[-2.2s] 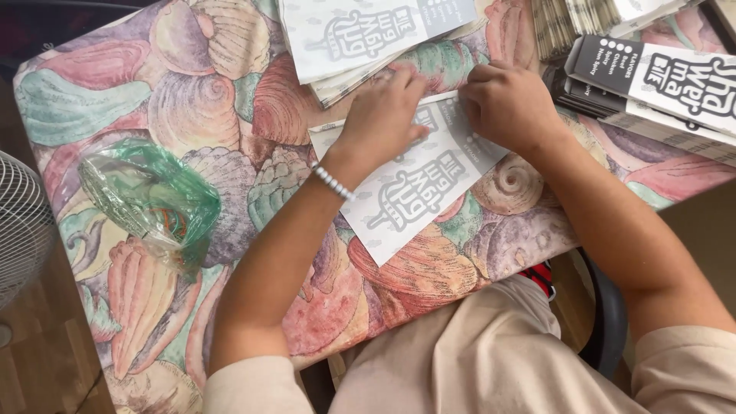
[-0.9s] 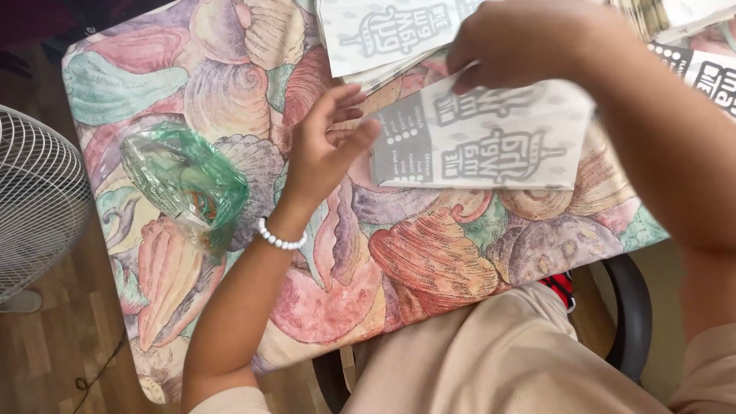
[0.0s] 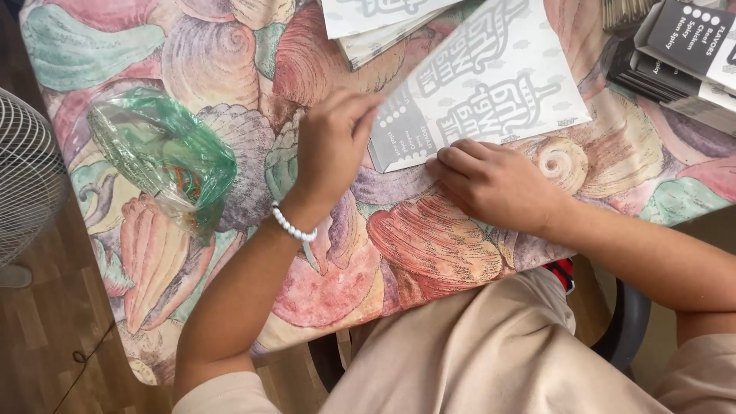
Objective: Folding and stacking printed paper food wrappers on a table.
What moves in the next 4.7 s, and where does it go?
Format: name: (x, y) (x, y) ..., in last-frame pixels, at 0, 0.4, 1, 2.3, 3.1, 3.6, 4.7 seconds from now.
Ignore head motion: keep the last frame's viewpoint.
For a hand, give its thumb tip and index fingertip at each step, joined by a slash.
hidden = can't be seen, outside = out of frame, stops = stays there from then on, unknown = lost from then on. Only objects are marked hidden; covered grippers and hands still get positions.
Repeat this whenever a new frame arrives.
printed paper shawarma wrapper: (477, 92) (488, 104) (491, 108) (488, 111) (487, 113) (503, 100) (485, 112)
left hand: (372, 113)/(384, 103) (412, 168)/(415, 163) (389, 161)/(403, 165) (387, 163)/(397, 166) (385, 168)/(400, 163) (406, 163)/(408, 132) (407, 155)/(419, 163)
right hand: (441, 179)/(441, 172) (448, 180)/(441, 172) (438, 157)/(436, 149) (501, 155)/(492, 141) (534, 145)/(520, 139) (427, 118)/(434, 123) (534, 141)/(521, 136)

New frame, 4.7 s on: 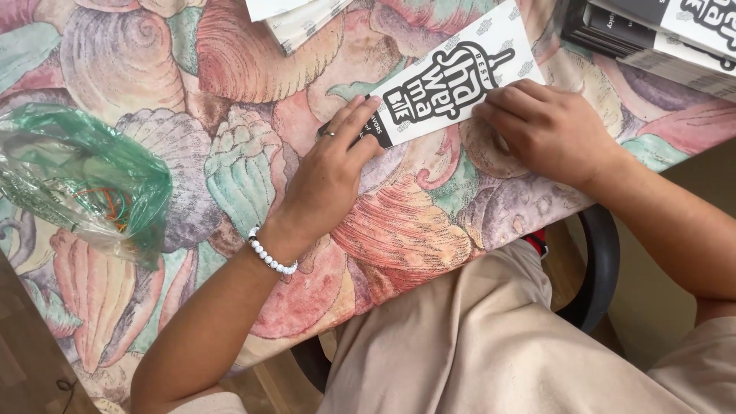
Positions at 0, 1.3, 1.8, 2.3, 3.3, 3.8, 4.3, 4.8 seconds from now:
printed paper shawarma wrapper: (439, 90) (428, 73) (436, 79) (439, 76) (430, 79) (436, 85) (444, 84) (436, 86)
left hand: (361, 147)/(376, 154) (348, 154)/(405, 131) (356, 152)/(405, 135) (356, 148)/(398, 139) (367, 148)/(418, 129) (365, 161)/(390, 128) (328, 160)/(377, 133) (341, 161)/(393, 140)
right hand: (494, 115)/(481, 111) (486, 42)/(493, 53) (511, 113)/(486, 110) (512, 104)/(500, 100) (505, 12)/(499, 46) (494, 130)/(474, 111) (444, 136)/(420, 132) (445, 87)/(401, 74)

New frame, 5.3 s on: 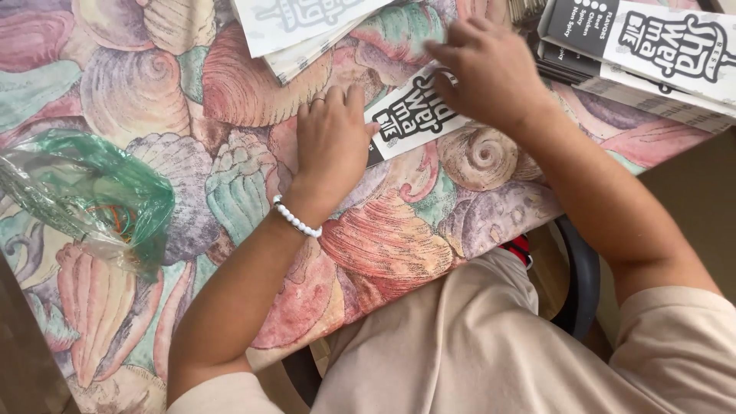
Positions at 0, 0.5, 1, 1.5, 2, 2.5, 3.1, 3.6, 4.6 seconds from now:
printed paper shawarma wrapper: (421, 110) (365, 136) (616, 52) (640, 26) stops
sheaf of unfolded paper wrappers: (305, 21) (305, 21) (305, 21) (305, 21) outside outside outside outside outside
left hand: (377, 129)/(361, 105) (302, 136)/(295, 144) (459, 26)/outside (325, 67)/(291, 14) (296, 34)/(258, 3) (271, 24)/outside (260, 13)/(251, 16) (257, 10)/(253, 1) (285, 35)/(286, 10)
right hand: (428, 70)/(417, 60) (517, 77)/(506, 77) outside/(675, 16) outside (334, 4)/(333, 8) outside (292, 20)/(298, 6) outside outside

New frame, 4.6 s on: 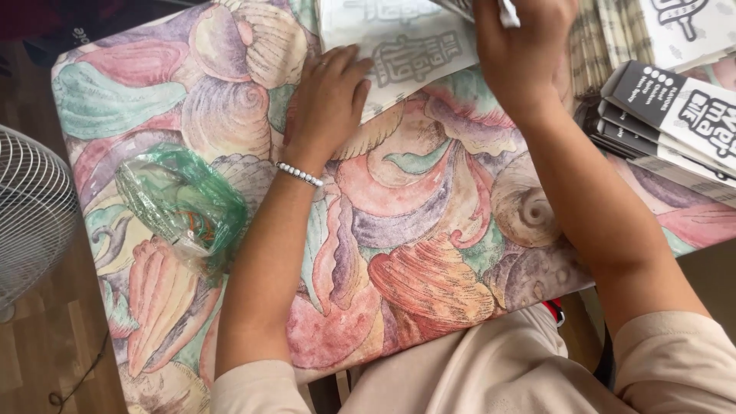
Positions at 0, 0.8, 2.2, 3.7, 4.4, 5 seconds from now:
printed paper shawarma wrapper: (403, 55) (449, 107) (466, 88) (461, 95) (455, 89) (450, 105)
sheaf of unfolded paper wrappers: (466, 9) (421, 34) stops
left hand: (369, 82)/(372, 61) (372, 109)/(368, 83) (391, 106)/(377, 81) (382, 106)/(380, 92) (379, 117)/(382, 100) (386, 127)/(385, 107)
right hand: outside (532, 101)/(568, 12) (540, 84)/(563, 30) (535, 87)/(544, 63) (514, 50)/(536, 22) (517, 31)/(513, 39)

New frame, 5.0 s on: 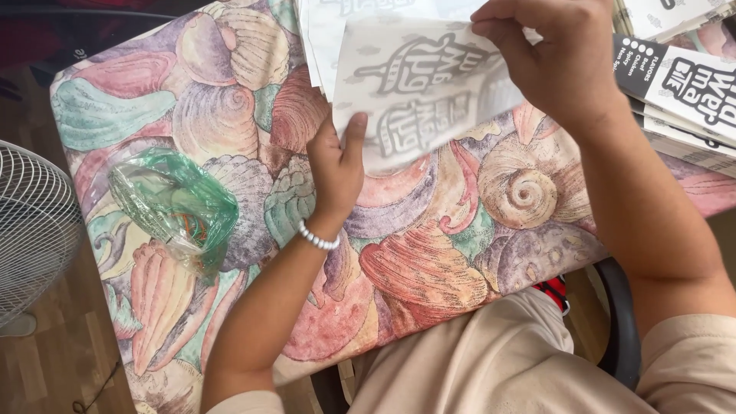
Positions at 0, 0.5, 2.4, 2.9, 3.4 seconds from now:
printed paper shawarma wrapper: (425, 92) (407, 123) (397, 89) (391, 90) (429, 149)
left hand: (364, 118)/(364, 99) (346, 157)/(351, 139) (333, 133)/(334, 115) (331, 132)/(335, 114) (363, 198)/(374, 180)
right hand: (484, 13)/(481, 21) (457, 67)/(465, 39) (426, 48)/(443, 3) unknown

